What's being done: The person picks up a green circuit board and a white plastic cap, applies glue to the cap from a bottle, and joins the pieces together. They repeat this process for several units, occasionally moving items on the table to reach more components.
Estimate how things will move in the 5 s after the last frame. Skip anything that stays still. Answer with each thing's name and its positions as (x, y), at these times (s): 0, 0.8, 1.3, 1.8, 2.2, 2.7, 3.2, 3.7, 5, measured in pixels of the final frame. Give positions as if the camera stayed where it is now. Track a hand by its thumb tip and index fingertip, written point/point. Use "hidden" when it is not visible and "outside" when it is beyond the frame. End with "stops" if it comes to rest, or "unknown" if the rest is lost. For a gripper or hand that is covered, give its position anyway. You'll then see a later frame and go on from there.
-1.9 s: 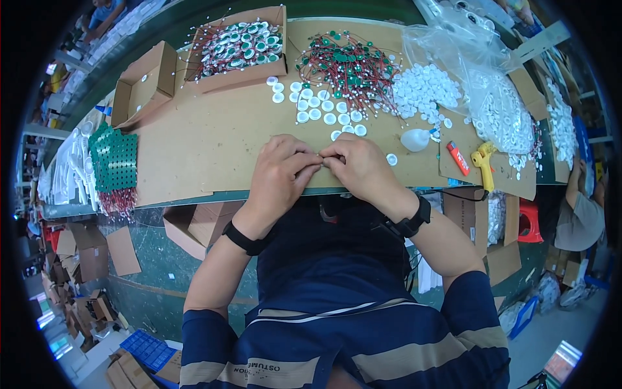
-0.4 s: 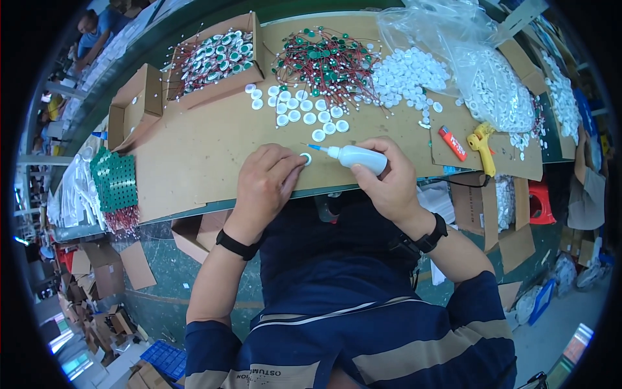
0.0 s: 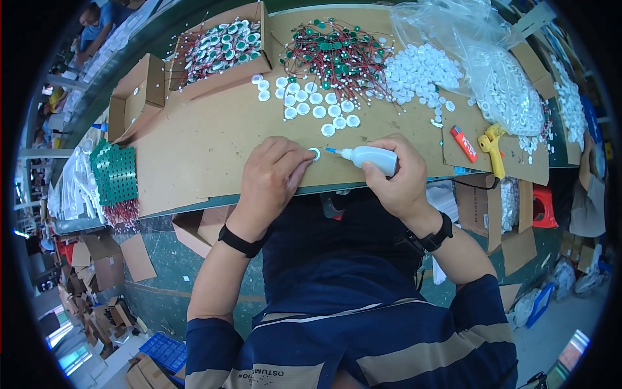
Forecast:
white glue bottle with blue nozzle: (371, 159) (369, 157) (370, 157) (370, 160) (369, 161) (375, 157) (410, 130) (410, 127) (414, 134)
round white plastic cap: (314, 154) (314, 154) (314, 154) (314, 153) (314, 153) (314, 153) (314, 152) (314, 152) (162, 140)
round green circuit board with wires: (313, 155) (313, 155) (313, 155) (314, 153) (314, 154) (313, 153) (314, 152) (313, 152) (161, 140)
right hand: (366, 164)/(370, 146) (365, 162)/(367, 146) (364, 163)/(368, 145) (367, 166)/(368, 150) (366, 165)/(367, 150) (371, 164)/(371, 147) (408, 140)/(412, 122) (408, 136)/(413, 120) (413, 143)/(416, 127)

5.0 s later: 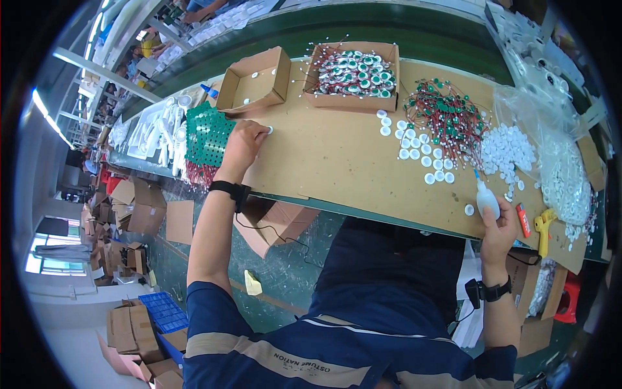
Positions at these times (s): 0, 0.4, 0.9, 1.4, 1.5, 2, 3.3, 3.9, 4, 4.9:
white glue bottle with blue nozzle: (487, 201) (489, 199) (487, 199) (491, 191) (494, 190) (492, 193) (487, 192) stops
round white plastic cap: (269, 129) (268, 129) (269, 132) (280, 143) (285, 147) (307, 152) (376, 193) stops
round green circuit board with wires: (268, 129) (267, 129) (268, 132) (279, 143) (284, 146) (306, 152) (376, 193) stops
left hand: (266, 134)/(265, 130) (262, 135)/(263, 130) (264, 136)/(264, 131) (274, 148)/(272, 144) (279, 152)/(278, 149) (302, 158)/(300, 155) (370, 201)/(373, 194) stops
right hand: (485, 209)/(490, 196) (487, 207)/(492, 194) (486, 207)/(492, 194) (488, 202)/(498, 187) (488, 197)/(499, 180) (484, 201)/(495, 183) (390, 201)/(387, 188) (384, 198)/(380, 187) stops

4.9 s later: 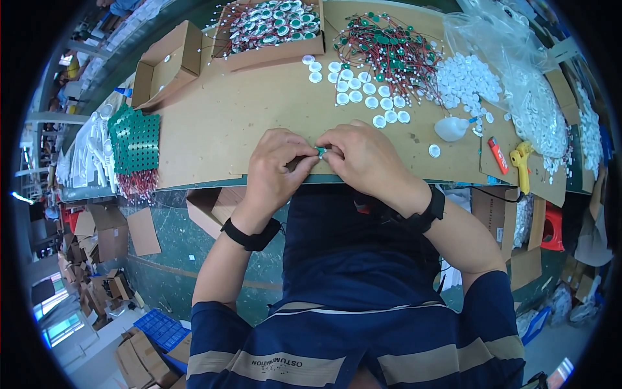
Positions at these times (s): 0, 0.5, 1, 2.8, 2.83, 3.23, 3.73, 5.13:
round green circuit board with wires: (321, 152) (321, 151) (321, 151) (301, 145) (300, 145) (309, 150) (316, 155) (320, 154)
left hand: (311, 159)/(310, 153) (312, 159)/(309, 153) (311, 160)/(309, 152) (295, 157)/(291, 153) (295, 157)/(291, 153) (300, 161)/(297, 155) (305, 162)/(303, 156) (307, 161)/(308, 154)
right hand: (330, 154)/(323, 145) (330, 155)/(326, 144) (329, 157)/(326, 145) (324, 158)/(308, 137) (324, 159)/(307, 137) (328, 160)/(315, 132) (327, 162)/(313, 132) (330, 161)/(322, 144)

